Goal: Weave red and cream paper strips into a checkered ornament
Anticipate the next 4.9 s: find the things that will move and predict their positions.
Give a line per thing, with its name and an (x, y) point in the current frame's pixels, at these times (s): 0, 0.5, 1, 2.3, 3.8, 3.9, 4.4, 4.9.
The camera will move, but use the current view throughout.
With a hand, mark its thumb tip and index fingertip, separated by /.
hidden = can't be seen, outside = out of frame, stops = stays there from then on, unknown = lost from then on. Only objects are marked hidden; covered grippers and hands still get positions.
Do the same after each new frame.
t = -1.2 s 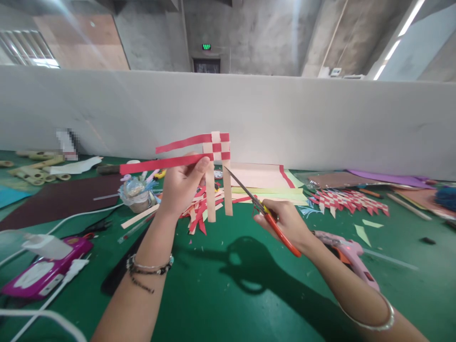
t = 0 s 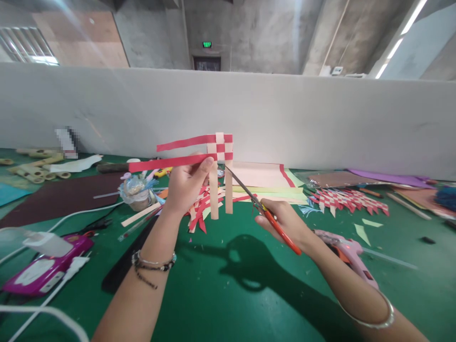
red and cream woven paper ornament: (220, 147) (220, 146) (219, 146) (223, 147) (225, 147) (213, 141) (250, 185) (258, 198)
scissors with red and yellow handles: (260, 206) (260, 206) (262, 206) (261, 206) (262, 209) (261, 208) (286, 186) (289, 185)
left hand: (212, 157)/(211, 173) (212, 157)/(211, 171) (214, 157)/(216, 170) (213, 157)/(217, 166) (214, 156)/(219, 168) (205, 153)/(209, 169) (237, 183)/(239, 184) (239, 186)/(241, 191)
right hand: (251, 218)/(269, 220) (252, 218)/(270, 221) (253, 216)/(270, 221) (254, 222)/(270, 219) (252, 221)/(276, 222) (253, 219)/(276, 221) (267, 198)/(271, 202) (272, 190)/(272, 199)

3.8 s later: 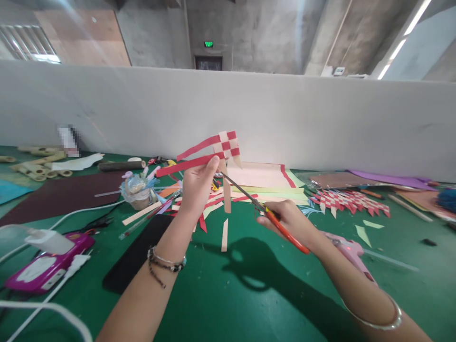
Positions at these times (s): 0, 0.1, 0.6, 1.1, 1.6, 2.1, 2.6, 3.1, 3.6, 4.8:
red and cream woven paper ornament: (227, 146) (215, 141) (252, 185) (259, 198) (261, 205) (266, 202) (224, 159) (219, 153) stops
scissors with red and yellow handles: (263, 209) (263, 208) (287, 186) (291, 186) (295, 184) (303, 180) (273, 200) (265, 205) stops
left hand: (216, 156)/(221, 168) (207, 152)/(211, 168) (238, 182)/(240, 184) (241, 186)/(242, 191) (238, 184)/(245, 187) (260, 204)/(257, 211) (220, 166)/(222, 168) (213, 161)/(216, 161) (216, 162)/(218, 162) (216, 163)/(218, 164)
right hand: (254, 220)/(277, 222) (254, 219)/(277, 221) (269, 198)/(272, 202) (273, 190)/(273, 199) (267, 198)/(282, 199) (273, 193)/(286, 196) (263, 211)/(278, 213) (256, 219)/(275, 218) (256, 219)/(275, 219) (256, 218)/(276, 222)

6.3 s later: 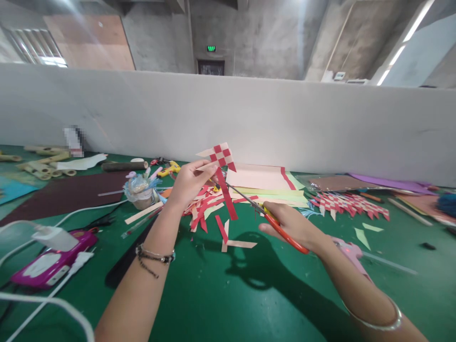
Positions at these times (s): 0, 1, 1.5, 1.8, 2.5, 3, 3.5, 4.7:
red and cream woven paper ornament: (220, 156) (226, 161) (228, 161) (227, 160) (227, 161) (222, 158) (251, 182) (247, 273)
scissors with red and yellow handles: (262, 211) (265, 213) (265, 213) (265, 212) (267, 211) (255, 225) (248, 242) (250, 243)
left hand: (218, 166)/(219, 171) (221, 166)/(223, 172) (223, 165)/(227, 172) (224, 166)/(229, 171) (223, 167)/(227, 170) (215, 165)/(217, 174) (242, 183)/(241, 190) (233, 279)/(227, 286)
right hand: (255, 225)/(270, 222) (256, 225)/(278, 225) (256, 225)/(278, 225) (256, 223)/(278, 225) (258, 220)/(280, 224) (248, 229)/(264, 233) (258, 208)/(258, 210) (258, 253)/(255, 248)

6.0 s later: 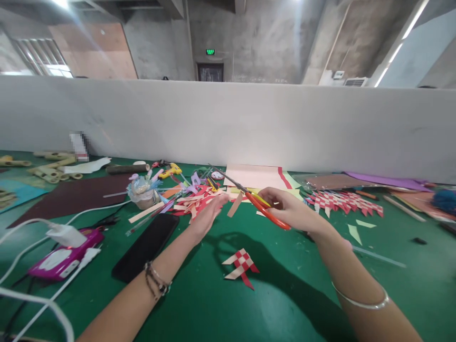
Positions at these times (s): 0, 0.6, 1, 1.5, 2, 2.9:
scissors with red and yellow handles: (251, 195) (269, 180) (264, 181) (269, 176) (269, 177) (263, 184)
short red paper strip: (242, 199) (242, 199) (246, 198) (248, 200) (268, 216) hidden
short cream paper strip: (262, 214) (262, 214) (262, 214) (262, 214) (284, 219) hidden
left hand: (221, 200)/(230, 198) (214, 201)/(211, 200) (243, 202)/(241, 197) (243, 200)/(242, 194) (268, 219)/(270, 213) unknown
right hand: (269, 213)/(259, 205) (274, 197)/(271, 191) (273, 199)/(268, 192) (275, 195)/(272, 189) (276, 196)/(271, 188) (271, 200)/(266, 193)

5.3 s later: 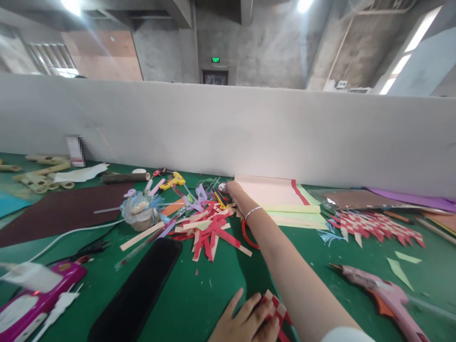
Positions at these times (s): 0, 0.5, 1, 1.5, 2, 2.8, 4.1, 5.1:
pink hot glue gun: (383, 292) (383, 292) (383, 292) (383, 292) (383, 292) (383, 292) (406, 266) (329, 241)
small googly eye: hidden hidden hidden (244, 225) (265, 298) (268, 313) hidden hidden
right hand: (220, 188)/(221, 185) (223, 188)/(225, 185) (219, 183)/(221, 182) (248, 232)/(244, 229) (267, 300)/(274, 292) (405, 341)/outside (416, 290)/(414, 279) (336, 257)/(335, 251)

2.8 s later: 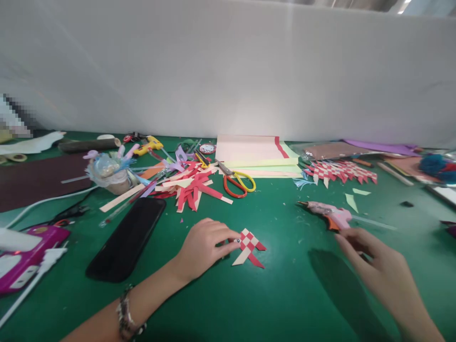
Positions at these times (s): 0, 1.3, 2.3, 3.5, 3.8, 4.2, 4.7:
pink hot glue gun: (333, 215) (352, 192) (296, 183) (289, 182) (286, 184) (281, 189) (272, 195)
small googly eye: (238, 240) hidden hidden (221, 213) (224, 222) stops
left hand: (242, 245)/(241, 243) (234, 244)/(232, 247) (233, 246)/(236, 250) (219, 216)/(222, 213) (227, 225)/(228, 219) stops
right hand: (336, 241)/(339, 246) (353, 210)/(355, 203) (299, 195)/(300, 192) (293, 200)/(292, 197) (291, 202)/(290, 199) (286, 209)/(288, 198) (275, 217)/(281, 202)

